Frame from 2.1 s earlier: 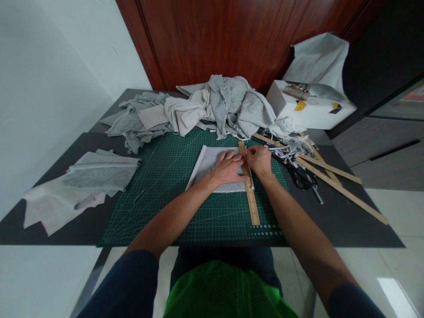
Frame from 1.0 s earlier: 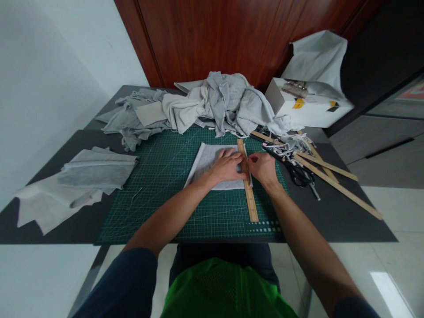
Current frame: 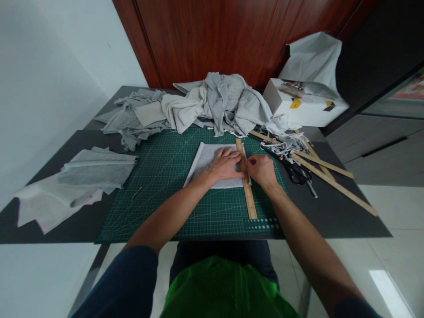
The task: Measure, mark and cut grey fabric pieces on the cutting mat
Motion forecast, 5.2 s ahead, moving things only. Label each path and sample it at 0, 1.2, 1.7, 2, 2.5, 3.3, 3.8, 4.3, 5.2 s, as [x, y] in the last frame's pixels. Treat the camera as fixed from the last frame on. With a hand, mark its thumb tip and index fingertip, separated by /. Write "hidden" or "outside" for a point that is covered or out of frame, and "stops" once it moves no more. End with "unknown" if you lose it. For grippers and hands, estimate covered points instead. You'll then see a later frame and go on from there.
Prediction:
pink tailor's chalk: [249, 162] [251, 176] [252, 177] [252, 175] [253, 182] [257, 159] stops
left hand: [246, 175]/[244, 160] [244, 174]/[245, 158] [244, 174]/[244, 158] [244, 174]/[244, 158] [245, 174]/[244, 158] [244, 174]/[243, 158] [233, 164]/[240, 155] [235, 164]/[242, 158] [236, 160]/[239, 160]
right hand: [249, 162]/[247, 163] [252, 174]/[249, 176] [253, 177]/[250, 181] [253, 177]/[250, 181] [253, 182]/[250, 184] [259, 159]/[257, 157] [241, 170]/[237, 160] [247, 172]/[242, 161] [265, 165]/[258, 160]

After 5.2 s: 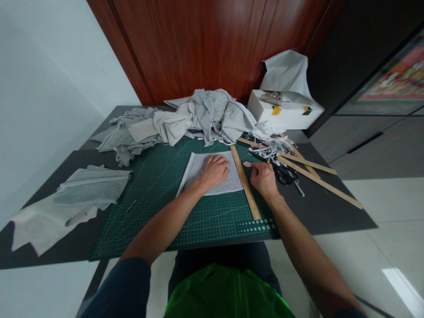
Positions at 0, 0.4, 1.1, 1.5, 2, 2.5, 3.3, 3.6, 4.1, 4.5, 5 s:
grey rectangular fabric piece: [205, 172] [205, 172] [205, 172] [205, 172] [205, 172] [205, 172] [209, 173] [207, 172] [187, 167] [182, 166] [189, 164]
black scissors: [281, 171] [278, 168] [264, 155] [244, 155] [234, 167] [231, 167] [248, 169] [241, 174] [235, 177] [230, 182] [238, 184]
left hand: [226, 167]/[230, 167] [226, 167]/[229, 169] [226, 165]/[232, 165] [236, 149]/[239, 156] [226, 144]/[232, 150] unknown
right hand: [254, 169]/[248, 165] [265, 164]/[265, 161] [266, 160]/[262, 155] [242, 155]/[238, 153] [231, 162]/[230, 162] [238, 182]/[237, 174] [240, 177]/[245, 178] [237, 179]/[240, 180] [233, 182]/[237, 185] [234, 189]/[237, 191] [241, 190]/[245, 195]

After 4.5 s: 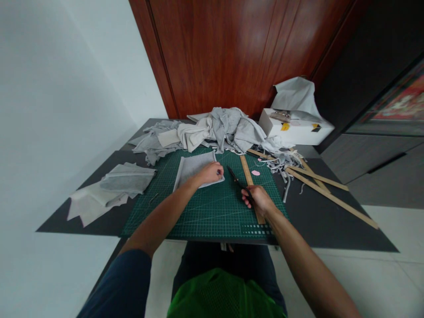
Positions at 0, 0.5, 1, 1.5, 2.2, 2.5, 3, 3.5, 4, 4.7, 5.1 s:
grey rectangular fabric piece: [197, 170] [203, 169] [203, 167] [203, 167] [203, 168] [204, 167] [206, 171] [206, 172] stops
black scissors: [238, 184] [245, 186] [248, 186] [245, 185] [244, 185] [244, 185] [245, 185] [244, 183] stops
left hand: [220, 175]/[222, 177] [227, 169]/[225, 168] [229, 167]/[225, 166] [230, 167]/[226, 166] [230, 168]/[226, 165] [230, 168]/[226, 165] [223, 166]/[225, 165] [225, 165]/[224, 166] [225, 164]/[223, 165] [218, 162]/[224, 160] [223, 161]/[222, 162]
right hand: [241, 192]/[244, 195] [248, 194]/[252, 198] [252, 198]/[258, 202] [249, 195]/[254, 200] [249, 193]/[252, 198] [249, 194]/[253, 199] [250, 195]/[255, 199] [249, 194]/[253, 196] [249, 193]/[252, 195] [243, 194]/[251, 196] [241, 189]/[252, 195]

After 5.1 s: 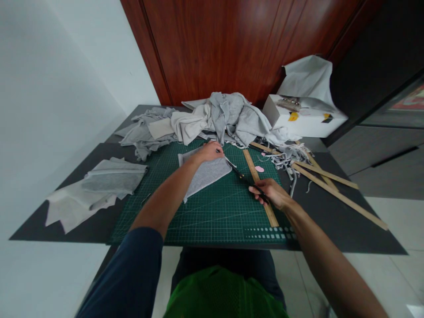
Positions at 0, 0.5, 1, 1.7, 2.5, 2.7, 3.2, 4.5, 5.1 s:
grey rectangular fabric piece: [203, 171] [203, 171] [205, 177] [207, 185] stops
right hand: [244, 190]/[256, 195] [241, 187]/[251, 193] [241, 188]/[250, 192] [251, 192]/[260, 195] [253, 192]/[263, 198] [251, 191]/[261, 196] [251, 189]/[260, 193] [248, 186]/[258, 190] [247, 186]/[256, 187]

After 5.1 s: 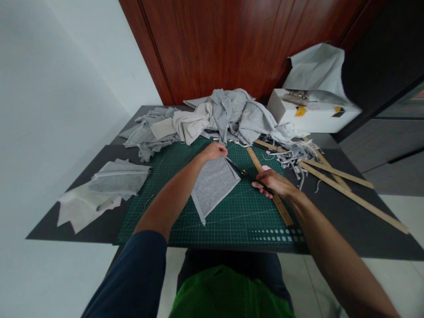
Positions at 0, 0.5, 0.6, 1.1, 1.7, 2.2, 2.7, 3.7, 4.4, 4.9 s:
grey rectangular fabric piece: [212, 185] [211, 183] [212, 183] [222, 178] [225, 170] [226, 169] [223, 169] [218, 166] stops
black scissors: [247, 176] [257, 177] [259, 175] [239, 178] [238, 173] [238, 190] [243, 176] [220, 204] [213, 225] [202, 223]
left hand: [226, 155]/[226, 155] [218, 162]/[226, 156] [218, 163]/[222, 157] [215, 167]/[212, 169] [214, 178]/[209, 172] [206, 180]/[207, 167] [206, 184]/[208, 168] [201, 183]/[202, 168] [194, 184]/[192, 177] [193, 190]/[195, 185]
right hand: [251, 186]/[261, 187] [261, 188]/[271, 191] [263, 185]/[271, 189] [230, 179]/[233, 184] [231, 173]/[232, 178] [235, 194]/[238, 204] [238, 180]/[241, 188] [222, 208]/[222, 219] [216, 226]/[215, 240] [201, 224]/[201, 237]

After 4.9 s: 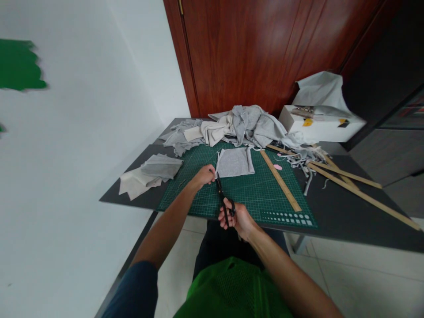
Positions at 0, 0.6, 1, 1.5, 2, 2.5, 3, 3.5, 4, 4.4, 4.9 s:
black scissors: [223, 197] [221, 196] [219, 196] [219, 197] [220, 198] [217, 196] [215, 192] [215, 190] stops
left hand: [215, 178]/[216, 174] [216, 177]/[215, 174] [213, 176]/[216, 174] [212, 176]/[216, 174] [213, 174]/[219, 174] [213, 174]/[214, 175] [213, 175]/[214, 175] [212, 176]/[214, 175] [216, 169]/[215, 169] [212, 169]/[215, 170] [212, 170]/[212, 169]
right hand: [223, 197]/[221, 208] [219, 197]/[220, 209] [219, 202]/[220, 213] [219, 204]/[220, 214] [218, 205]/[220, 214] [216, 201]/[217, 212] [213, 196]/[215, 207] [212, 197]/[214, 206] [213, 199]/[215, 205] [213, 196]/[216, 205] [213, 192]/[215, 202]

